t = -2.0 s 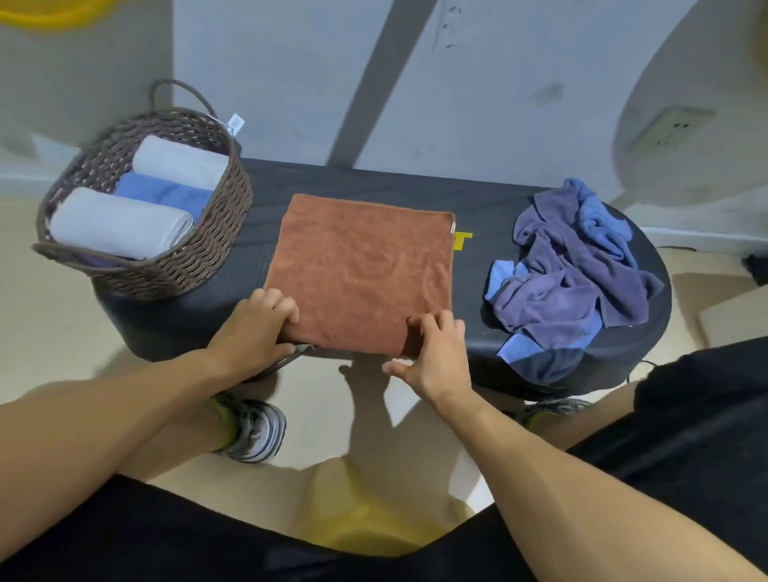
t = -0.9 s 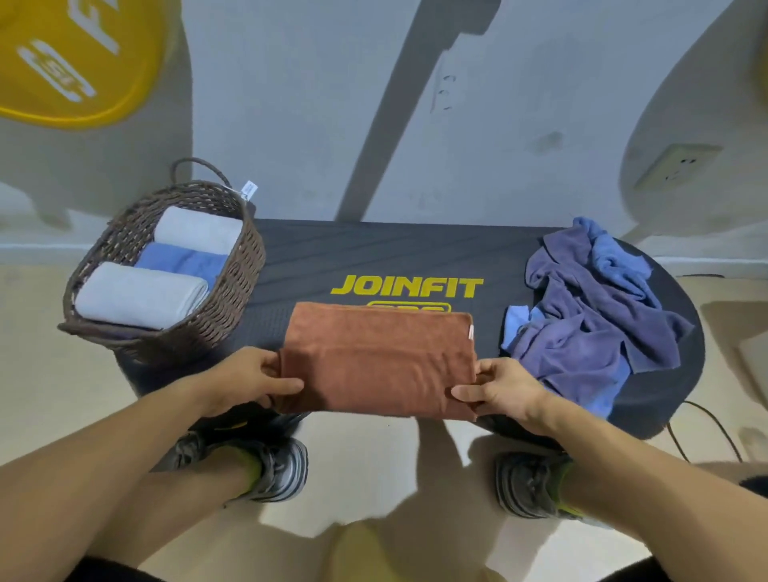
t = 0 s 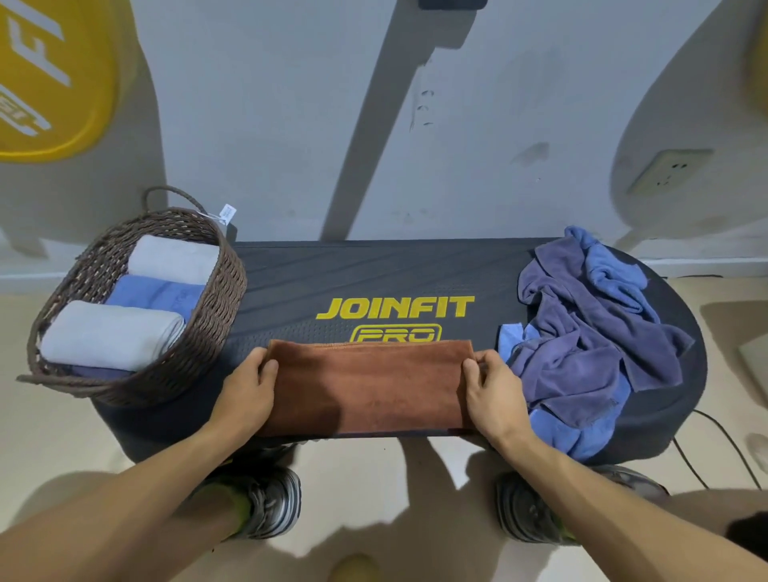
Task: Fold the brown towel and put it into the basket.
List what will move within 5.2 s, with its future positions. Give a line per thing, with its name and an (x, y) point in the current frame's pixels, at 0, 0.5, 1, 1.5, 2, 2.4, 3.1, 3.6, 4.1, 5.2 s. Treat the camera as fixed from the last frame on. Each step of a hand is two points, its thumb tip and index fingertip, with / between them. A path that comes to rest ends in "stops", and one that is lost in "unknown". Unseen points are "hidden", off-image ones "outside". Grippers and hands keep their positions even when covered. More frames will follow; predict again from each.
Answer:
brown towel: (368, 386) (364, 387) (365, 389) (360, 389) (392, 381) (395, 381) (369, 380) (350, 384) (341, 387) (382, 376)
left hand: (271, 361)/(273, 372) (267, 362)/(260, 372) (285, 367)/(270, 348) (386, 386)/(377, 351) (418, 384)/(406, 346) (419, 384)/(411, 340) (352, 362)/(345, 358) (315, 364)/(304, 361) (306, 369)/(285, 374) (358, 374)/(357, 353)
right hand: (471, 359)/(468, 367) (462, 350)/(468, 363) (435, 368)/(472, 368) (435, 366)/(457, 360) (471, 343)/(485, 325) (466, 359)/(484, 356) (390, 367)/(392, 357) (363, 419)/(363, 373) (362, 417)/(364, 376) (411, 396)/(432, 362)

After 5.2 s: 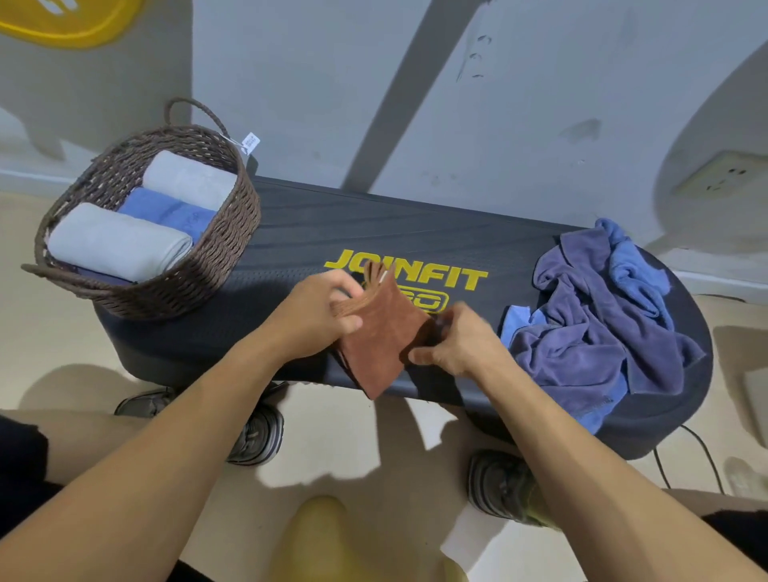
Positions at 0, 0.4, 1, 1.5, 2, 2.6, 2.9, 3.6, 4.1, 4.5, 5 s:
brown towel: (382, 332) (396, 338) (424, 349) (422, 343) (419, 343) (413, 345) (408, 348) (413, 357) (409, 362) (399, 367) (318, 284)
left hand: (358, 325)/(360, 304) (389, 336)/(398, 311) (384, 348)/(376, 343) (401, 389)/(397, 362) (395, 350)/(383, 353) (387, 328)/(366, 344) (380, 328)/(356, 349) (395, 348)/(376, 340) (395, 365)/(375, 347) (376, 394)/(374, 355) (267, 305)/(275, 282)
right hand: (407, 357)/(434, 329) (421, 359)/(431, 342) (454, 325)/(466, 310) (413, 372)/(425, 348) (447, 377)/(443, 363) (447, 329)/(462, 324) (438, 327)/(463, 337) (440, 336)/(463, 364) (424, 350)/(453, 367) (412, 376)/(427, 356) (341, 284)/(345, 247)

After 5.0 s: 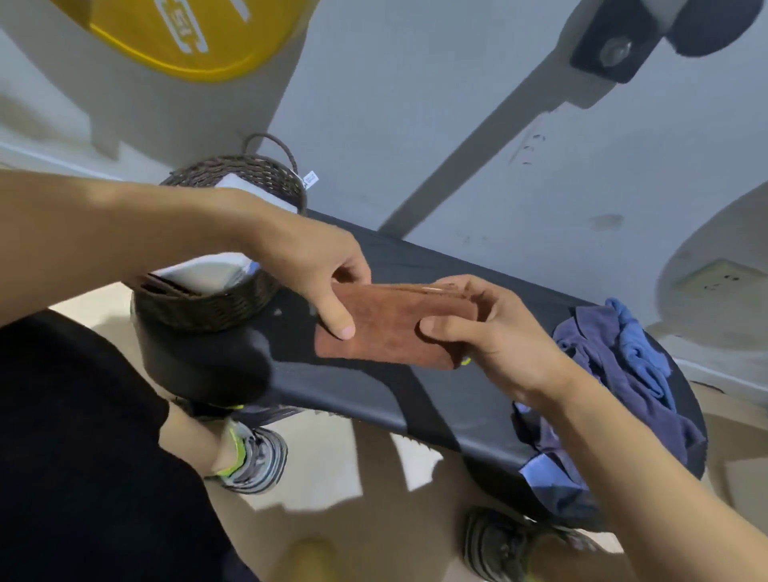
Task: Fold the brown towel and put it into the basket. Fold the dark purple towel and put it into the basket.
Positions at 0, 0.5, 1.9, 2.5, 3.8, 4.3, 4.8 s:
brown towel: (391, 324) (234, 185) (230, 210) stops
dark purple towel: (618, 378) (618, 378) (618, 378) (598, 402) (449, 346) (450, 333) (463, 316)
left hand: (352, 338)/(354, 316) (209, 165)/(213, 158) (563, 365)/(543, 360) (578, 411)/(570, 405) (475, 328)/(490, 285) (475, 295)/(466, 295) (503, 291)/(470, 286)
right hand: (420, 329)/(423, 296) (263, 195)/(267, 182) (643, 388)/(649, 397) (627, 392)/(633, 391) (496, 320)/(495, 313) (500, 295)/(512, 283) (515, 265)/(510, 279)

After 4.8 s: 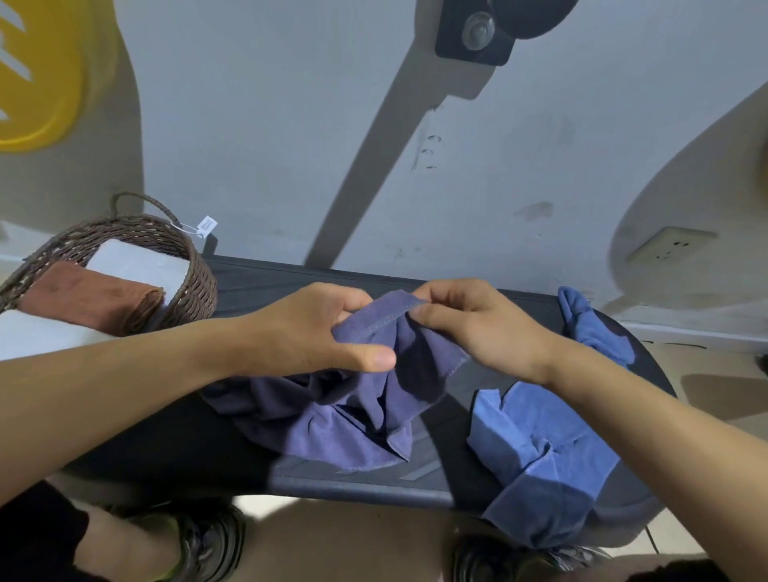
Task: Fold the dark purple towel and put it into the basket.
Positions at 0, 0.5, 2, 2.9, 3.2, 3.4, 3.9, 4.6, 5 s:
dark purple towel: (358, 386) (368, 390) (383, 367) (387, 361) (378, 371) (376, 369) (367, 368) (363, 357) (360, 351)
left hand: (391, 353)/(363, 345) (395, 353)/(341, 341) (382, 302)/(397, 268) (325, 339)/(315, 344) (333, 288)/(332, 300) (319, 276)/(320, 279) (324, 359)/(314, 365) (313, 363)/(311, 371) (295, 322)/(293, 327)
right hand: (414, 308)/(411, 326) (397, 360)/(385, 345) (374, 327)/(382, 308) (422, 411)/(423, 408) (420, 336)/(440, 342) (429, 346)/(444, 347) (415, 335)/(428, 339) (423, 347)/(441, 359) (466, 292)/(456, 293)

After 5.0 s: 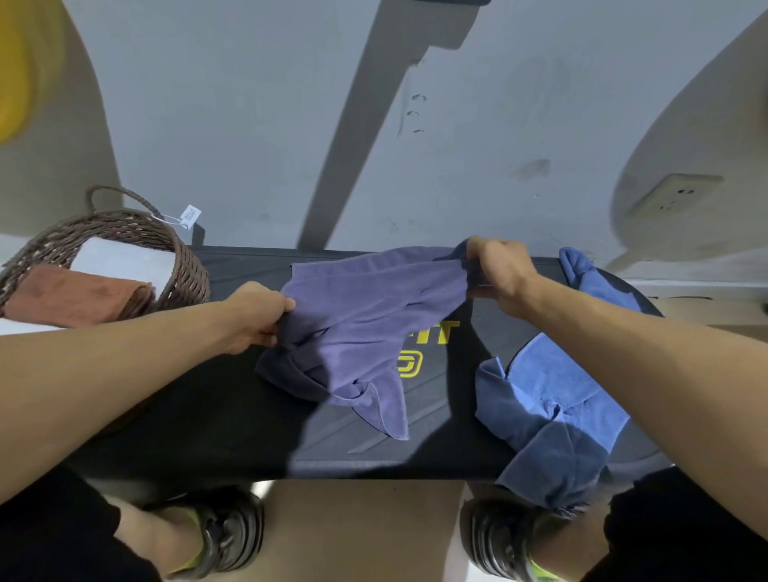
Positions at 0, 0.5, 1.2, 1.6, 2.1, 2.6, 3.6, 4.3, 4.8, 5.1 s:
dark purple towel: (360, 330) (361, 326) (358, 337) (364, 352) (379, 387) (370, 375) (368, 344) (376, 350) (373, 381) (364, 387)
left hand: (291, 307)/(289, 312) (311, 360)/(294, 357) (293, 365)/(262, 372) (363, 438)/(333, 412) (334, 445)/(329, 437) (318, 400)/(319, 405) (294, 411)/(276, 419) (292, 411)/(282, 416) (293, 457)/(275, 460) (284, 474)/(256, 474)
right hand: (465, 260)/(454, 263) (432, 325)/(450, 330) (398, 424)/(404, 411) (387, 374)/(394, 389) (485, 474)/(473, 463) (479, 372)/(454, 373) (430, 425)/(453, 418) (470, 375)/(470, 380) (412, 337)/(421, 337) (299, 312)/(308, 310)

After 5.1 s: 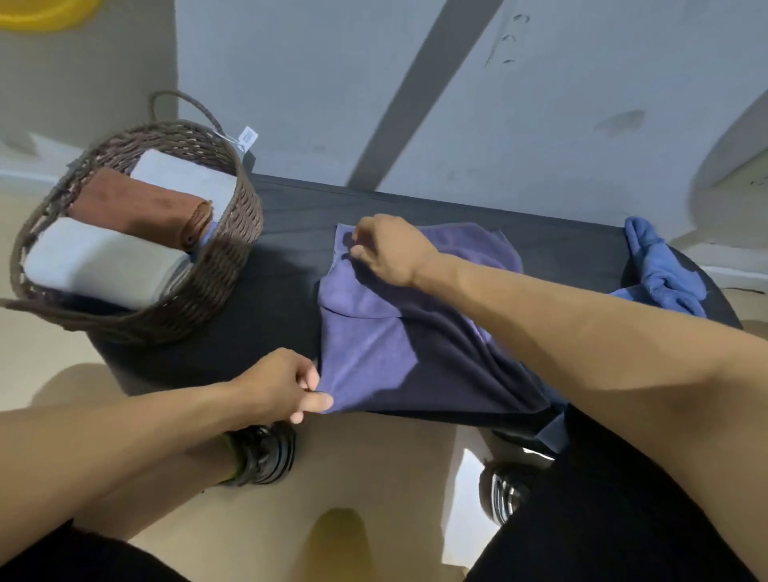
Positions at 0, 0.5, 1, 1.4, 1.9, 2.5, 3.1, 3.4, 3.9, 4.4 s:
dark purple towel: (414, 330) (410, 332) (417, 331) (403, 338) (360, 325) (358, 320) (364, 328) (367, 328) (365, 325) (368, 315)
left hand: (330, 402)/(305, 398) (321, 408)/(284, 416) (312, 401)/(292, 417) (299, 392)/(281, 398) (252, 393)/(240, 400) (245, 374)/(217, 383) (362, 284)/(364, 251) (359, 276)/(358, 255) (307, 219)/(315, 214) (307, 228)/(304, 214)
right hand: (355, 249)/(363, 248) (343, 252)/(355, 260) (337, 230)/(342, 228) (338, 243)/(346, 232) (289, 220)/(295, 215) (333, 207)/(333, 199) (422, 269)/(441, 293) (447, 241)/(446, 246) (458, 234)/(456, 237) (457, 223)/(461, 225)

